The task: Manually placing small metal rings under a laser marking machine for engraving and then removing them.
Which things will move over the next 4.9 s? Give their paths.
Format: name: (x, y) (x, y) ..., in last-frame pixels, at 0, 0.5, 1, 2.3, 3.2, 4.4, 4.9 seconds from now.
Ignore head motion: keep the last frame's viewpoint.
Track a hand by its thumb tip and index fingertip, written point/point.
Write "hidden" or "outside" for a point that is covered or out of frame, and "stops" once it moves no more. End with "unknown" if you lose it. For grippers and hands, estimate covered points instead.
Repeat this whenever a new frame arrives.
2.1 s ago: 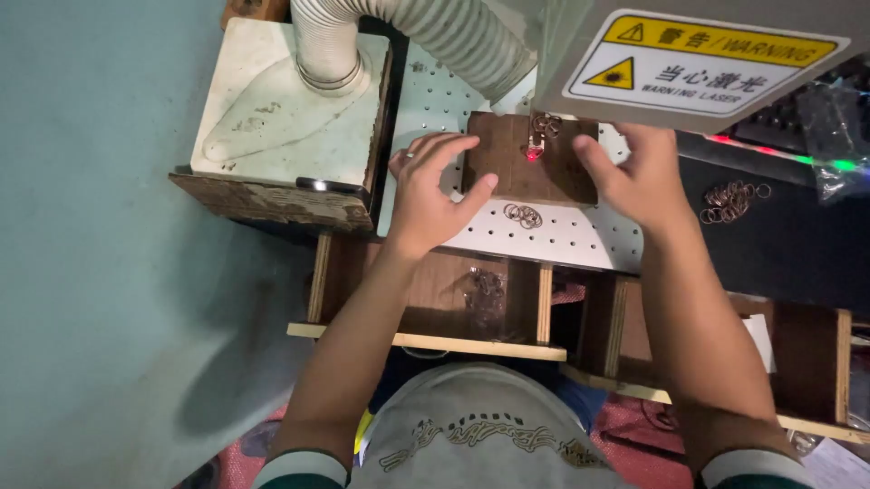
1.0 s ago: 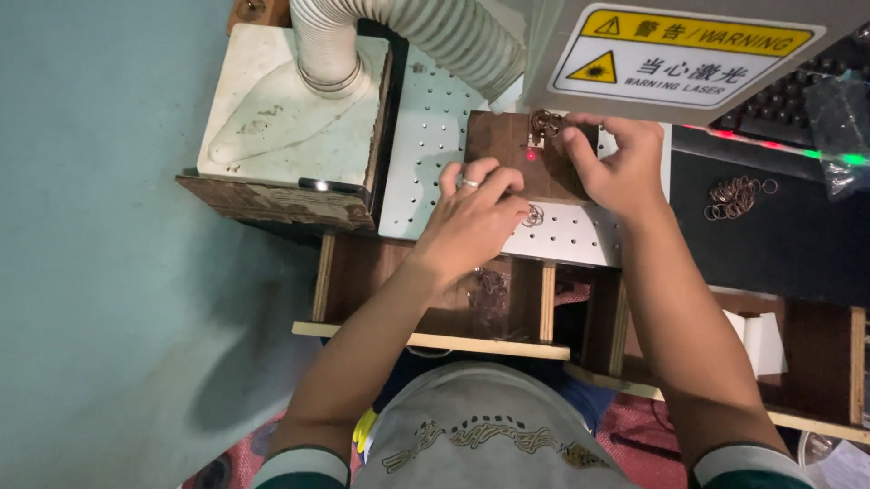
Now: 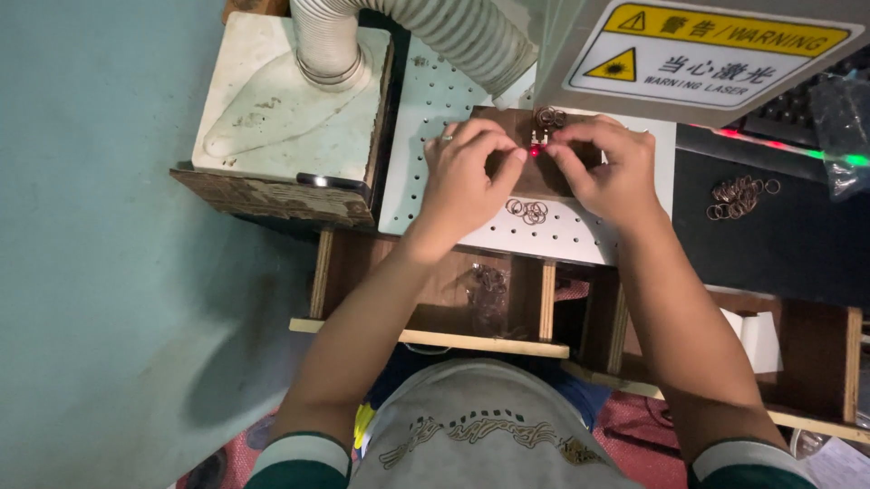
small copper ring: hidden hidden hidden hidden hidden (523, 206) (528, 175)
left hand: (520, 156)/(512, 156) (518, 153)/(520, 151) (524, 150)/(525, 148) (493, 196)/(469, 131) (495, 197)/(469, 131) (509, 213)/(526, 181) (515, 172)/(525, 174)
right hand: (549, 144)/(554, 140) (549, 154)/(552, 148) (547, 148)/(549, 144) (558, 210)/(586, 134) (560, 213)/(589, 135) (578, 108)/(583, 116) (524, 179)/(530, 167)

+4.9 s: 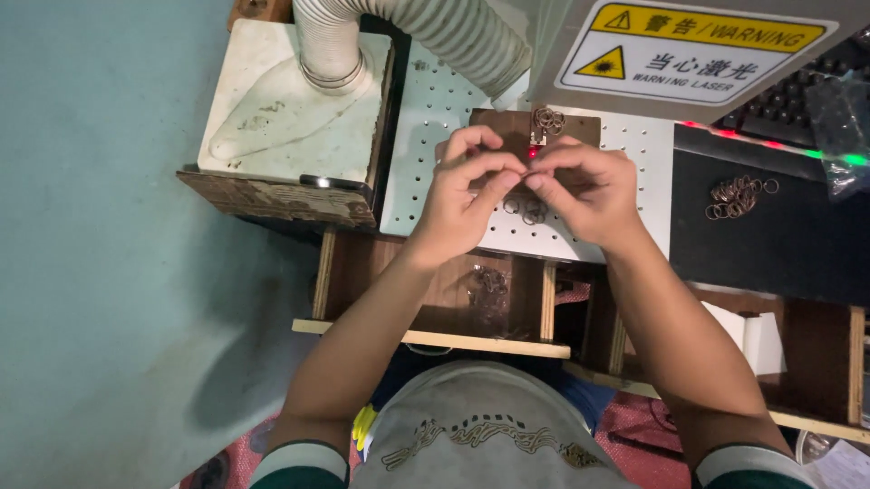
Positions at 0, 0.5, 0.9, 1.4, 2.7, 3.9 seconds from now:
small copper ring: (526, 175) (537, 150) stops
left hand: (513, 172)/(523, 174) (520, 154)/(516, 141) (520, 154)/(520, 144) (519, 155)/(515, 139) (498, 201)/(469, 128) (496, 200)/(467, 129)
right hand: (523, 180)/(528, 168) (548, 149)/(550, 144) (550, 147)/(546, 144) (567, 148)/(574, 129) (564, 208)/(585, 140) (560, 208)/(587, 137)

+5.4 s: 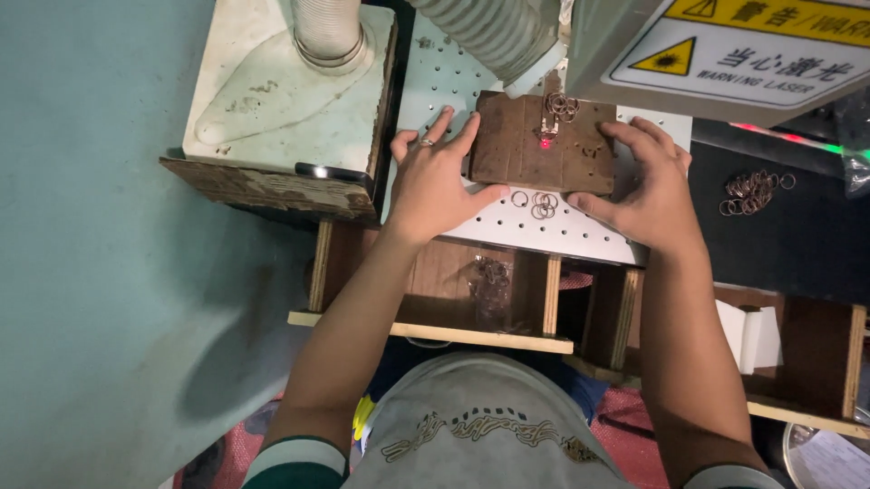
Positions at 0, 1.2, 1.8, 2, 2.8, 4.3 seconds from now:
small copper ring: (548, 137) (548, 137) (554, 188) (588, 250) (639, 255) hidden
small copper ring: (521, 198) (521, 198) (521, 198) (521, 198) (521, 198) (559, 160)
left hand: (503, 191)/(475, 117) (508, 197)/(473, 114) (549, 216)/(551, 181) (572, 269)/(582, 250) (580, 286)/(583, 264) (527, 158)/(530, 149)
right hand: (574, 205)/(607, 128) (596, 174)/(629, 111) (555, 184)/(556, 183) (581, 262)/(593, 235) (621, 246)/(632, 248) (563, 157)/(575, 152)

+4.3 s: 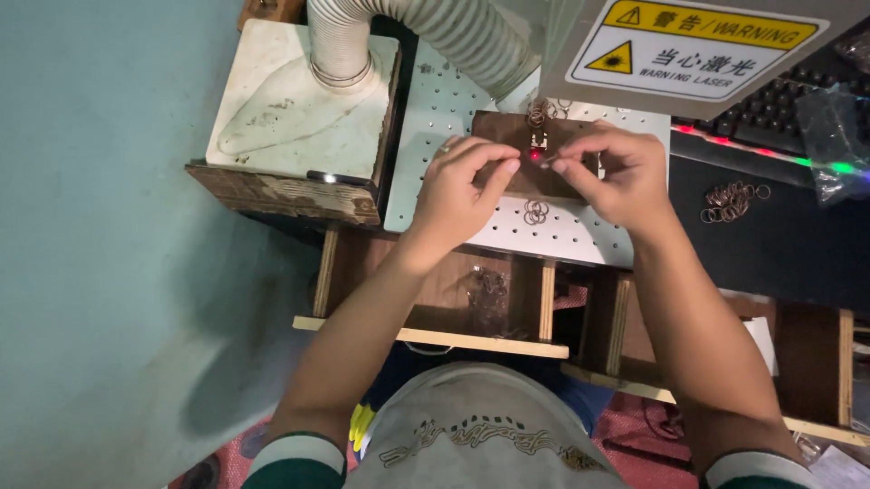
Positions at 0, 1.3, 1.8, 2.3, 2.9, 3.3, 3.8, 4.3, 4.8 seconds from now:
small copper ring: (545, 164) (536, 151) (536, 151) (536, 151) (536, 151) (536, 151) (536, 151) (537, 146) hidden
left hand: (516, 162)/(519, 155) (507, 165)/(496, 134) (504, 202)/(472, 134) (502, 199)/(472, 134) (500, 202)/(471, 136) (501, 201)/(471, 136) (508, 202)/(469, 129) (495, 174)/(472, 127) (537, 216)/(533, 215)
right hand: (548, 162)/(559, 157) (585, 155)/(594, 134) (568, 175)/(588, 137) (569, 176)/(587, 138) (570, 177)/(588, 138) (569, 177)/(587, 138) (594, 155)/(607, 122) (541, 147)/(542, 143) (572, 119)/(574, 116)

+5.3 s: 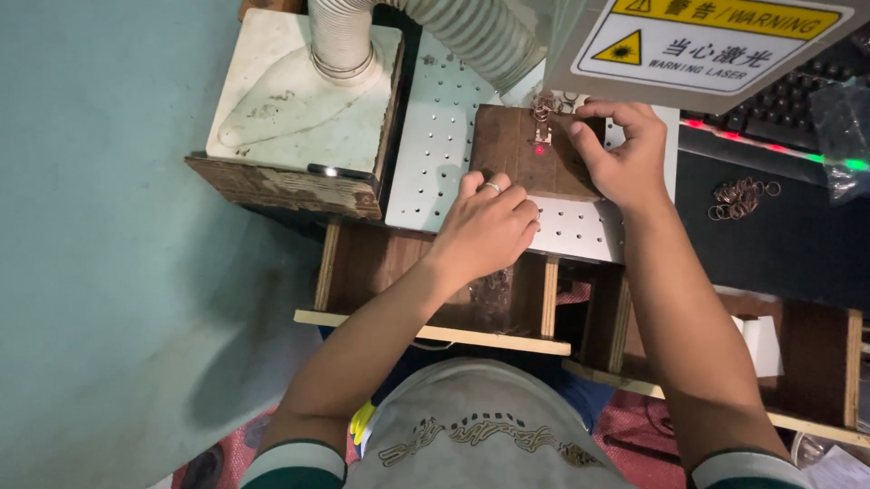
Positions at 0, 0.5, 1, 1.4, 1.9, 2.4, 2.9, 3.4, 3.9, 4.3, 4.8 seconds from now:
small copper ring: (536, 216) (526, 189) (540, 151) stops
left hand: (535, 215)/(521, 221) (520, 184)/(525, 186) (526, 154)/(524, 150) (525, 148)/(526, 142) (529, 149)/(531, 146) (499, 191)/(481, 126) (493, 195)/(474, 135) (491, 192)/(473, 134) (492, 195)/(474, 137) (515, 164)/(510, 137) (525, 154)/(527, 143)
right hand: (574, 124)/(581, 112) (565, 153)/(567, 147) (560, 151)/(558, 146) (556, 149)/(554, 144) (554, 147)/(551, 144) (566, 210)/(599, 127) (560, 207)/(588, 135) (570, 164)/(581, 129) (551, 148)/(549, 144) stops

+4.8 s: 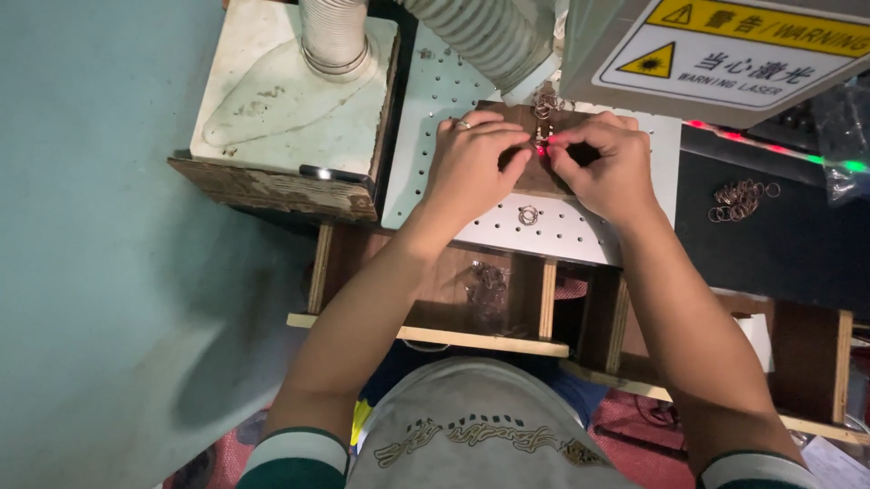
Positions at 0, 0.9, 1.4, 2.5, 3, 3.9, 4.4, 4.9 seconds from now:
small copper ring: (541, 145) (545, 144) (545, 144) (545, 144) (545, 144) (559, 191) (612, 312) (619, 337)
left hand: (526, 153)/(528, 141) (503, 201)/(480, 124) (502, 200)/(478, 126) (501, 200)/(478, 128) (502, 202)/(474, 122) (544, 217)/(542, 189) (602, 313)/(604, 303) (604, 326)/(611, 323)
right hand: (553, 147)/(554, 143) (567, 211)/(594, 144) (577, 208)/(596, 146) (575, 208)/(597, 148) (575, 210)/(604, 142) (555, 190)/(560, 185) (623, 313)/(679, 292) (630, 338)/(743, 347)

